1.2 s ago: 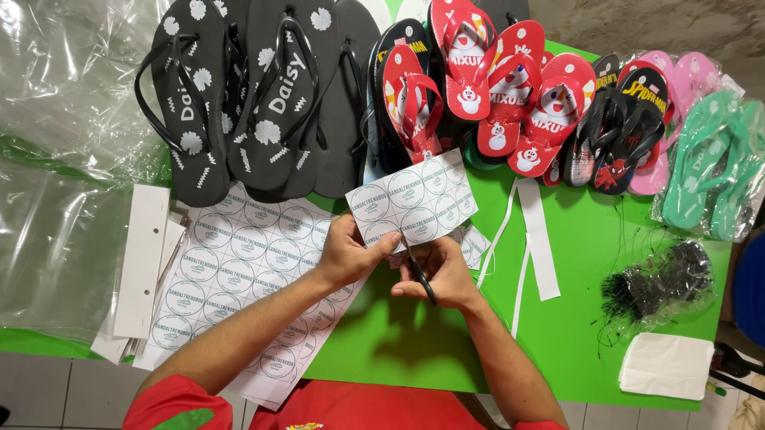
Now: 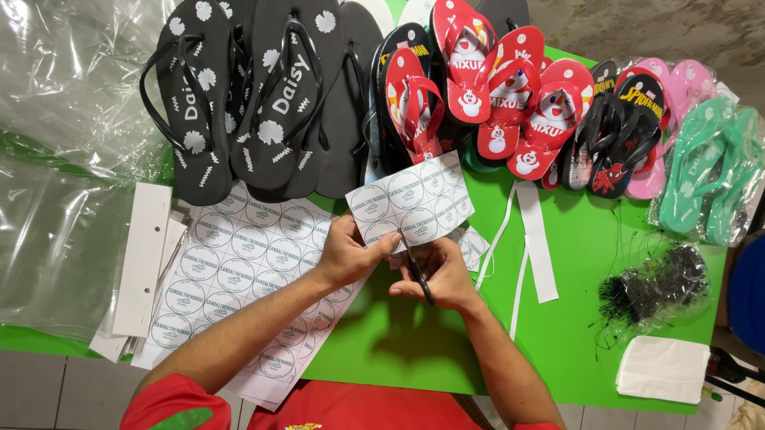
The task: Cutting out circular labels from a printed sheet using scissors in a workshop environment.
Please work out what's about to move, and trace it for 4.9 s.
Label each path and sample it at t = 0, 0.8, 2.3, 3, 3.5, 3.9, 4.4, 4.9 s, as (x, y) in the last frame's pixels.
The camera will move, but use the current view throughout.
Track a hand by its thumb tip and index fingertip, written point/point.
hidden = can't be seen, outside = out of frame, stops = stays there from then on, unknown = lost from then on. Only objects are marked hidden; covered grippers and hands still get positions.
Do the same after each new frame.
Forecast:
left hand: (401, 232)/(394, 231) (406, 237)/(396, 241) (409, 243)/(401, 245) (408, 244)/(400, 245) (407, 244)/(398, 245) (407, 245)/(399, 244) (384, 231)/(383, 231) (384, 239)/(375, 235)
right hand: (387, 289)/(397, 254) (385, 285)/(403, 275) (383, 280)/(402, 269) (384, 282)/(401, 268) (386, 280)/(403, 266) (386, 280)/(403, 267) (388, 290)/(405, 276) (386, 283)/(405, 260)

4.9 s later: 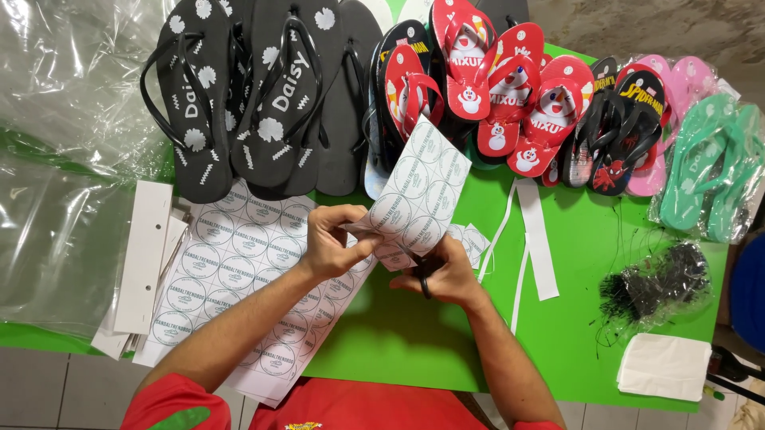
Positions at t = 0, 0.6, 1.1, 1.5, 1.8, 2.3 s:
small printed label sheet piece: (418, 191) (370, 167) (360, 174) (365, 175) stops
black-handled scissors: (418, 268) (430, 252) (424, 272) stops
left hand: (383, 236)/(374, 232) (380, 223)/(381, 212) (367, 230)/(371, 215) (386, 223)/(384, 203) (398, 232)/(385, 207) (399, 236)/(386, 214)
right hand: (385, 280)/(404, 257) (401, 267)/(419, 219) (399, 302)/(403, 246) (402, 308)/(397, 261) (401, 304)/(397, 261) (402, 300)/(402, 263)

